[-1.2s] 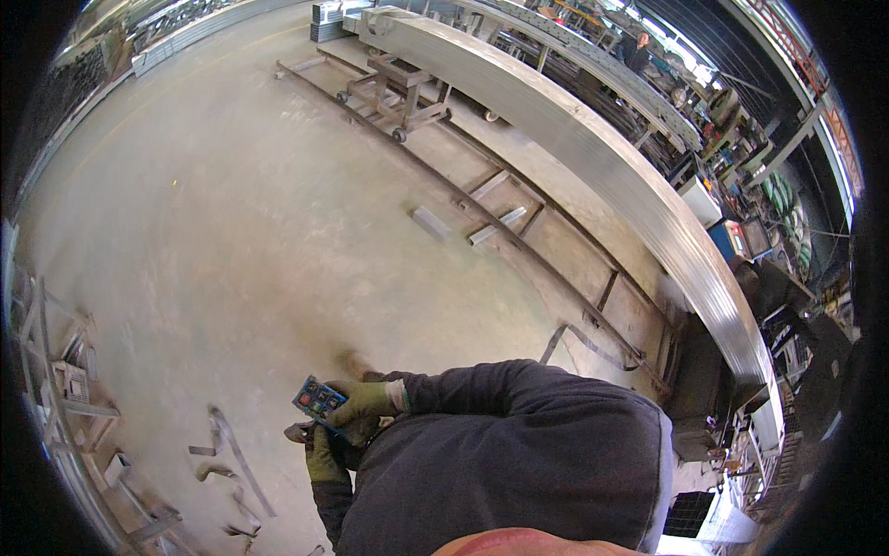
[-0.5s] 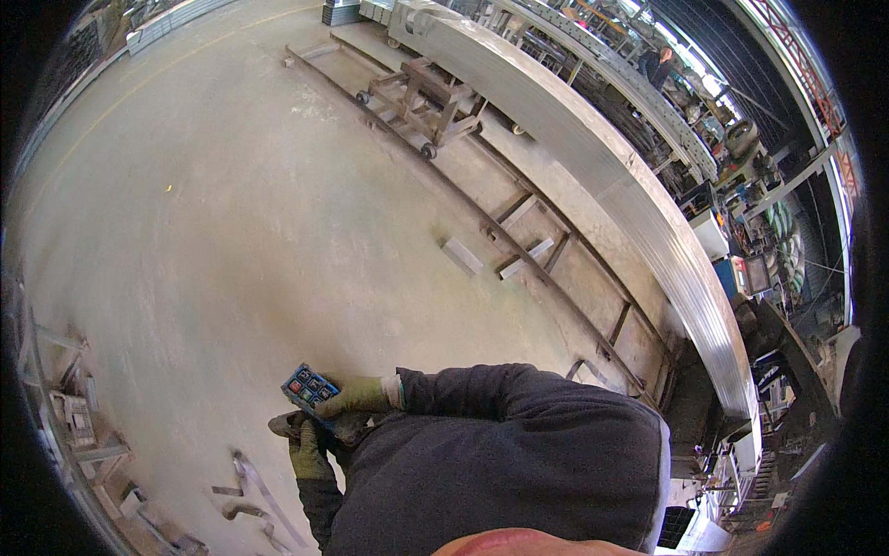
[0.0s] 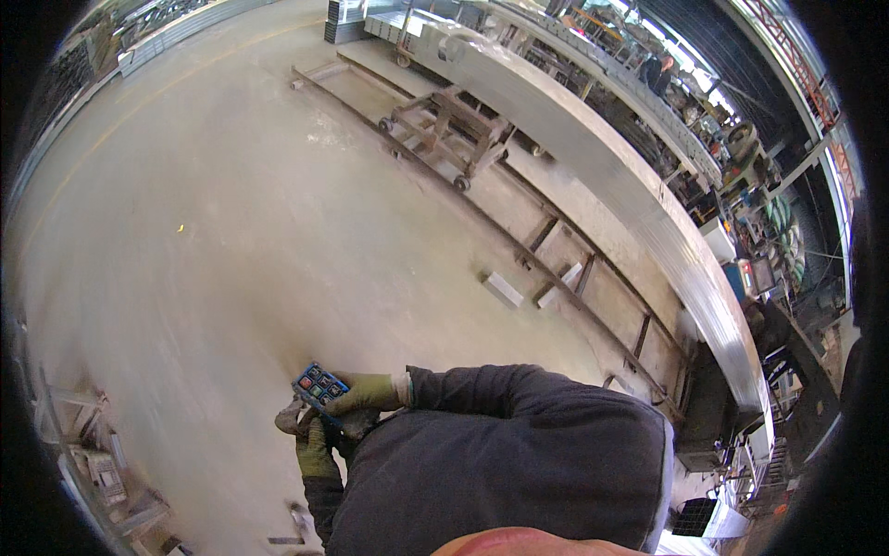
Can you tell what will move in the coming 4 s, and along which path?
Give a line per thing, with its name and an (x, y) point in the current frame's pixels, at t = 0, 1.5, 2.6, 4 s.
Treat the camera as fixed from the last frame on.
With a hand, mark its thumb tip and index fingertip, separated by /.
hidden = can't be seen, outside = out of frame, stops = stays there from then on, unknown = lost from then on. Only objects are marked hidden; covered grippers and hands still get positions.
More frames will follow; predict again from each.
blue remote control: (326, 395) (118, 290) (119, 290) hidden
dark lifting strap: (290, 418) (152, 348) (144, 298) (179, 471)
left hand: (314, 420)/(314, 407) (134, 360)/(139, 372) (143, 335)/(142, 340) (244, 370)/(260, 391)
right hand: (328, 410)/(311, 391) (112, 287)/(119, 306) (107, 285)/(129, 300) unknown

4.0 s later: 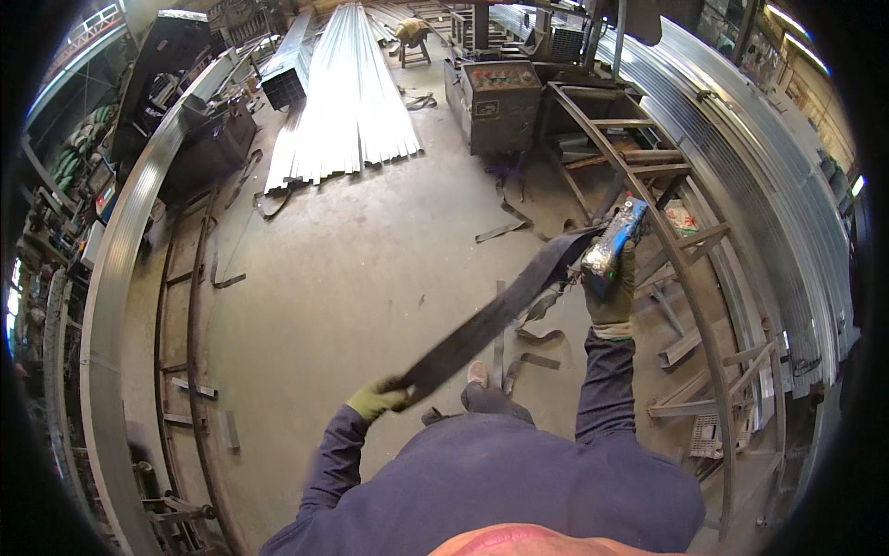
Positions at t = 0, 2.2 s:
blue remote control: (614, 239) (464, 165)
dark lifting strap: (493, 317) (341, 237)
left hand: (406, 395)/(409, 378) (298, 214)/(304, 209)
right hand: (630, 249)/(610, 234) (467, 165)/(467, 160)

